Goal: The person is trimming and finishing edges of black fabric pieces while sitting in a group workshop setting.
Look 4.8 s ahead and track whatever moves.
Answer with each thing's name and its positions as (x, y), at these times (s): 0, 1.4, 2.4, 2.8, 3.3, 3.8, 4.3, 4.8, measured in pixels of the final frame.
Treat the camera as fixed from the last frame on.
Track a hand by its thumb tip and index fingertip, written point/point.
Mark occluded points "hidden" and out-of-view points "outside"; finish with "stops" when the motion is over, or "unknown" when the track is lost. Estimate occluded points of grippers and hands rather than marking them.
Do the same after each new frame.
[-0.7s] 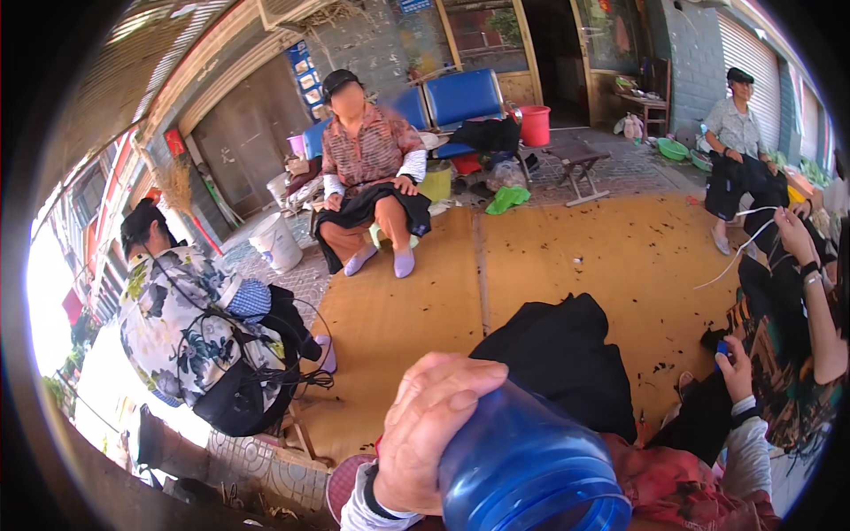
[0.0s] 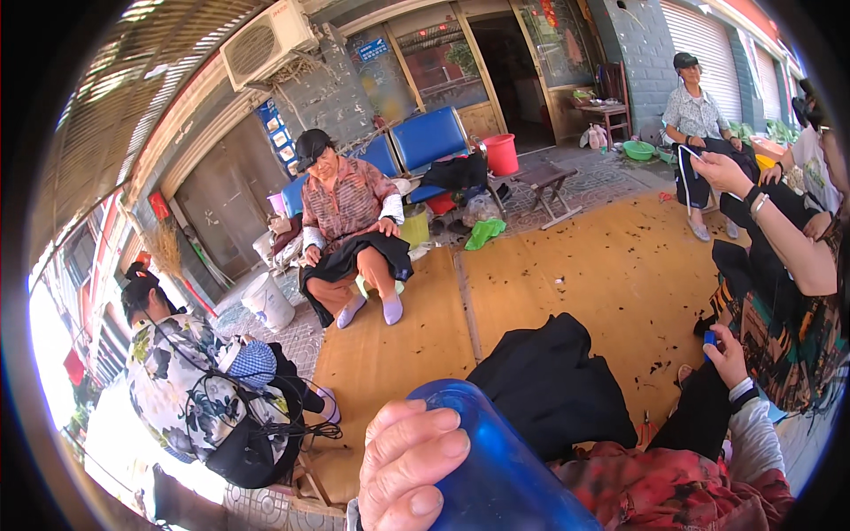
translucent blue water bottle: (489, 471) (549, 526) outside (556, 523) outside (574, 434) (602, 387) (602, 409)
blue bottle cap: (712, 340) (715, 340) (716, 340) (718, 340) (720, 344) (720, 349) (660, 361) (628, 391)
left hand: (477, 494)/(416, 497) (541, 490)/outside outside outside outside (578, 458)/(576, 389) (606, 416)/(597, 375) (603, 438)/(604, 385)
right hand: (709, 349)/(714, 329) (714, 350)/(720, 330) (715, 351)/(721, 331) (716, 351)/(722, 332) (717, 354)/(724, 335) (712, 358)/(722, 336) (661, 388)/(658, 342) (636, 412)/(623, 372)

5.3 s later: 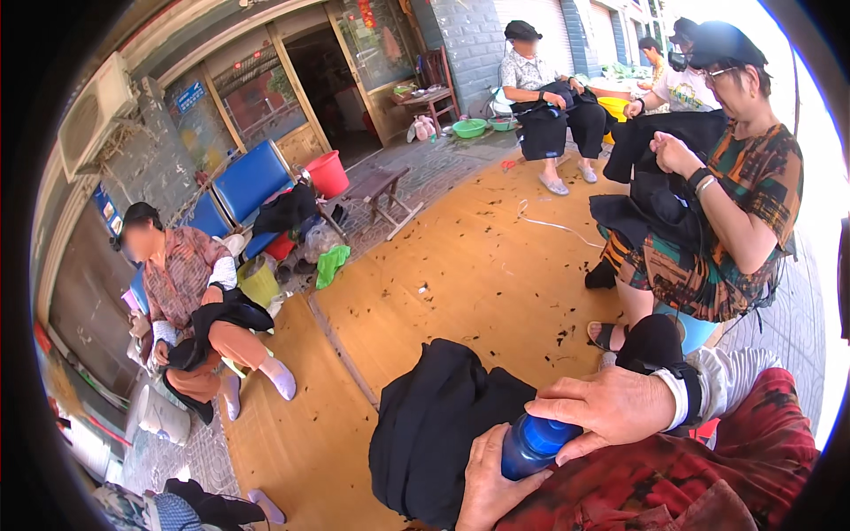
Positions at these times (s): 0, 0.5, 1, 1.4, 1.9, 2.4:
translucent blue water bottle: (529, 450) (499, 474) (458, 478) (475, 460) (485, 459) (497, 411)
blue bottle cap: (549, 430) (518, 459) (471, 468) (489, 436) (517, 440) (609, 325)
left hand: (546, 471)/(513, 426) (528, 499)/(481, 455) (493, 494)/(435, 455) (496, 477)/(446, 436) (518, 480)/(483, 431) (512, 459)/(481, 411)
right hand: (565, 459)/(533, 407) (533, 418)/(506, 375) (527, 432)/(491, 381) (514, 457)/(461, 421) (531, 465)/(501, 437) (606, 345)/(593, 319)

